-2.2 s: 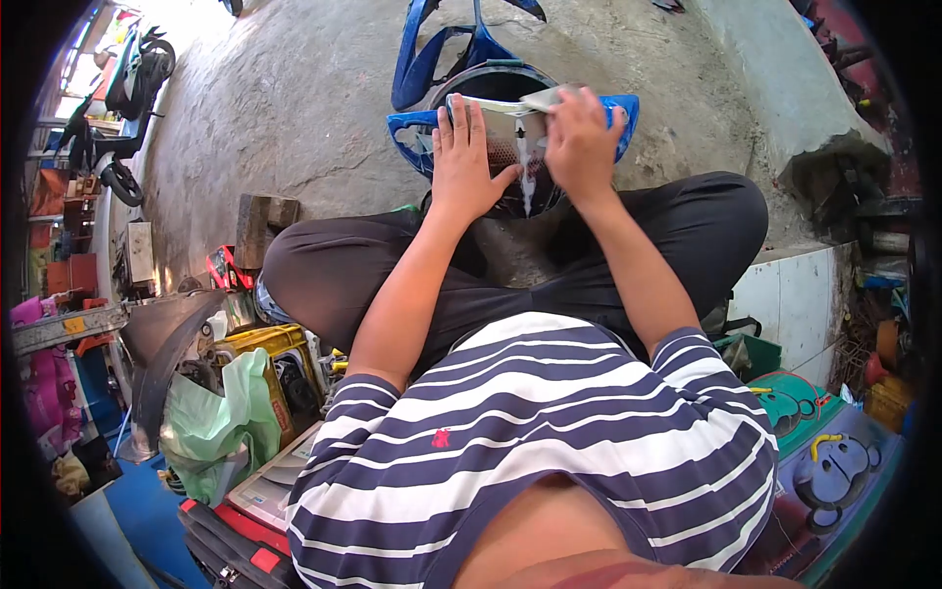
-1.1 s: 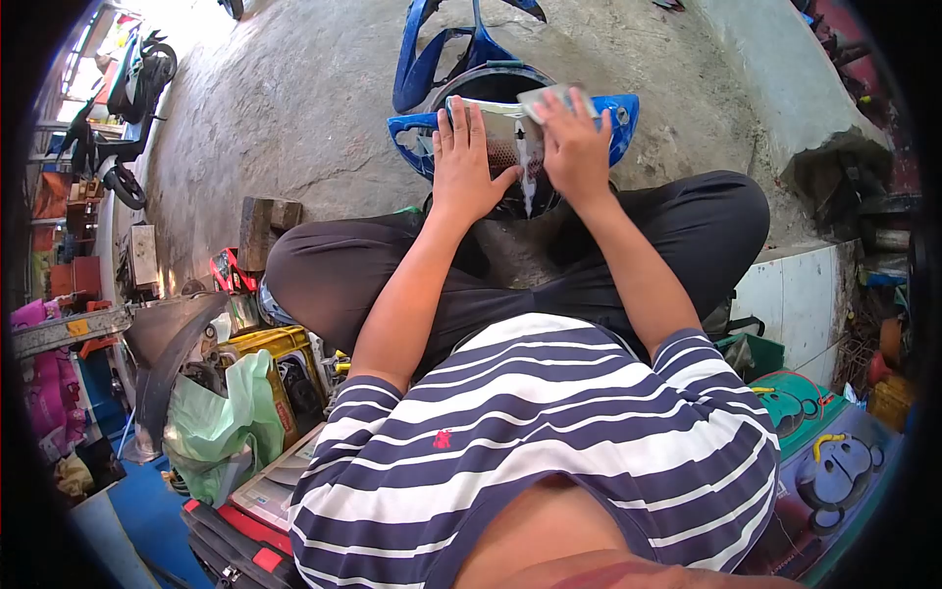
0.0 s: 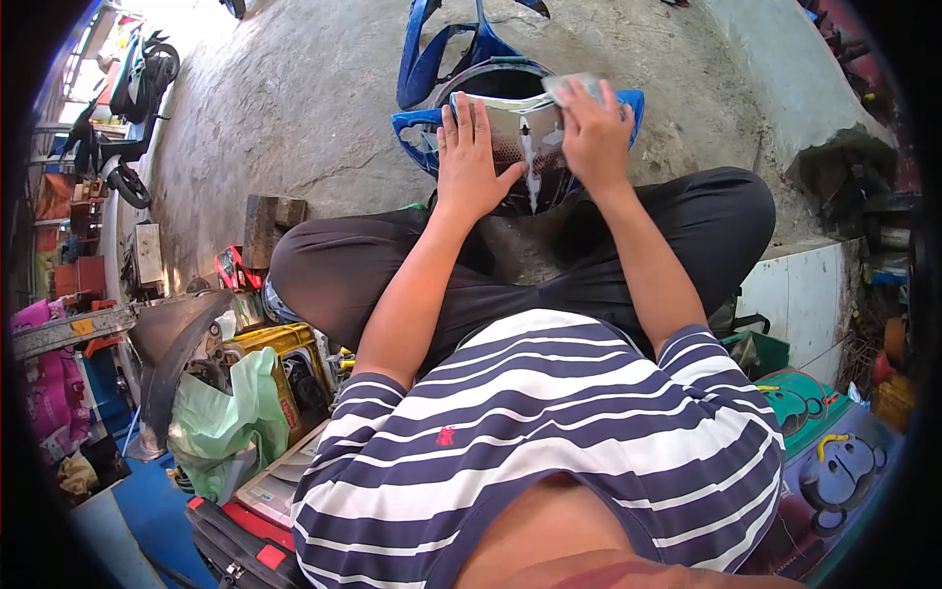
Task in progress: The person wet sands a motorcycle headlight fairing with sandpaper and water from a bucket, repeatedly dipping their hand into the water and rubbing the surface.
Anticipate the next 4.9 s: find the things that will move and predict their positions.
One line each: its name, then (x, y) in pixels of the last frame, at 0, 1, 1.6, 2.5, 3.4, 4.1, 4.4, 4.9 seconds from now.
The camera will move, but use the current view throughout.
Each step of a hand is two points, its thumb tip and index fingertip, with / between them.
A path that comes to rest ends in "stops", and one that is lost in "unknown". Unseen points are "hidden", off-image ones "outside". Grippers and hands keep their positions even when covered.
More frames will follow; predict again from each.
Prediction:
folded grey sandpaper: (570, 88) (565, 87) (546, 103) (555, 90) (565, 87) (569, 85) (566, 85) (560, 89)
right hand: (563, 115)/(555, 95) (564, 112)/(557, 94) (548, 126)/(539, 108) (557, 116)/(549, 98) (561, 113)/(553, 97) (565, 109)/(558, 94) (565, 110)/(557, 94) (558, 114)/(551, 98)

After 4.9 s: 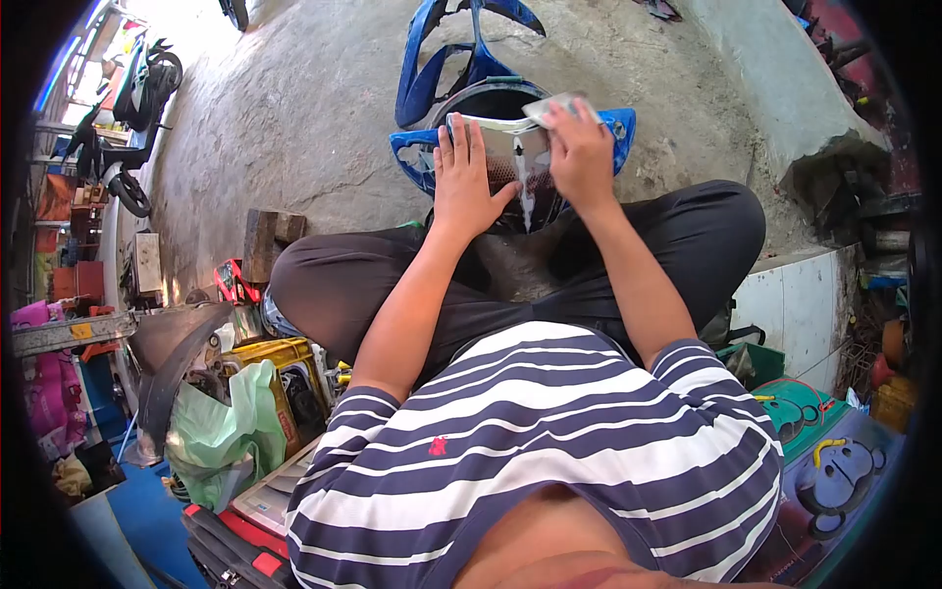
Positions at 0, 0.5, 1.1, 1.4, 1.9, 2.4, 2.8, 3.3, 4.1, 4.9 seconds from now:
folded grey sandpaper: (552, 109) (539, 119) (536, 126) (558, 110) (540, 121) (564, 106) (568, 105) (541, 121) (560, 106) (530, 129)

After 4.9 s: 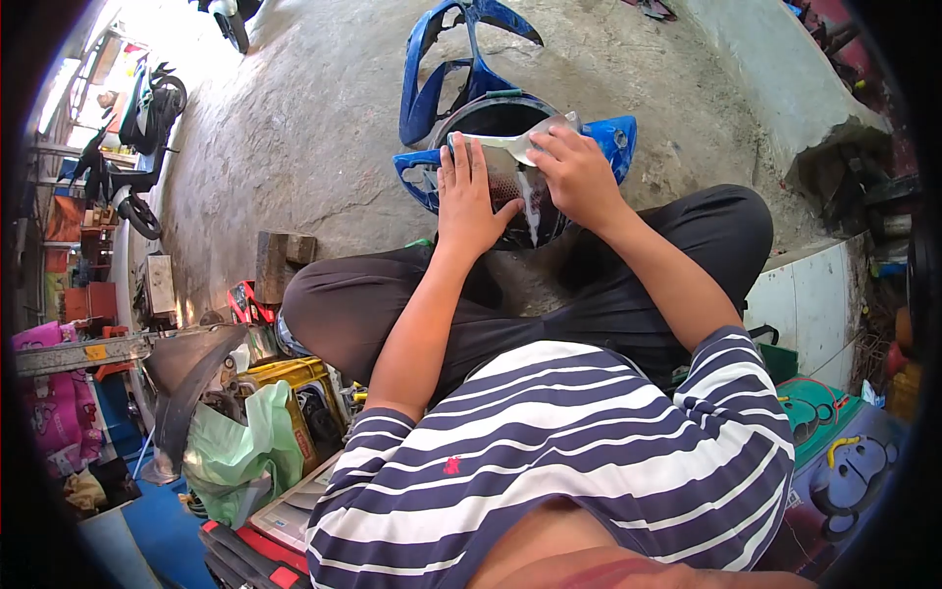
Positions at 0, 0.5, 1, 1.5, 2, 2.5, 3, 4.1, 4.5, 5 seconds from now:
folded grey sandpaper: (530, 144) (556, 118) (537, 143) (543, 137) (565, 118) (542, 135) (530, 148) (542, 156) (544, 137) (554, 116)
right hand: (551, 160)/(541, 147) (571, 143)/(559, 128) (563, 159)/(550, 147) (563, 155)/(555, 144) (572, 143)/(568, 133) (558, 156)/(555, 146) (553, 164)/(546, 154) (575, 167)/(564, 156) (565, 153)/(557, 142) (570, 138)/(563, 127)

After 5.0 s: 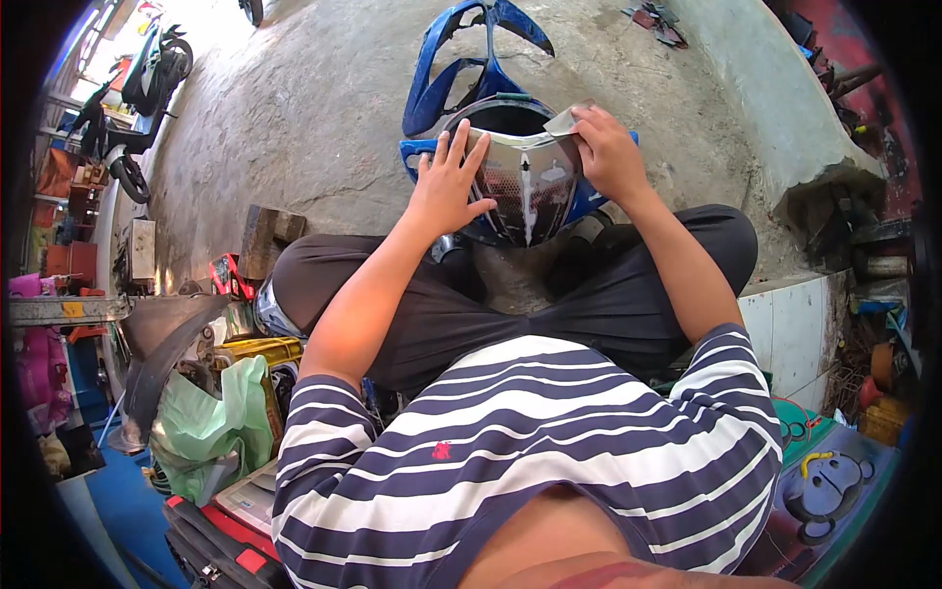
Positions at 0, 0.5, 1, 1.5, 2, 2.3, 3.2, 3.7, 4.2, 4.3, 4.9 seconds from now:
folded grey sandpaper: (564, 122) (550, 135) (536, 146) (560, 124) (542, 141) (562, 125) (534, 150) (563, 125) (533, 149) (527, 151) (551, 135)
right hand: (576, 145)/(571, 134) (566, 160)/(562, 150) (556, 163)/(554, 152) (567, 154)/(557, 133) (556, 163)/(544, 146) (567, 155)/(555, 135) (559, 168)/(549, 152) (573, 149)/(567, 137) (556, 169)/(545, 155) (554, 168)/(544, 153) (566, 157)/(560, 145)

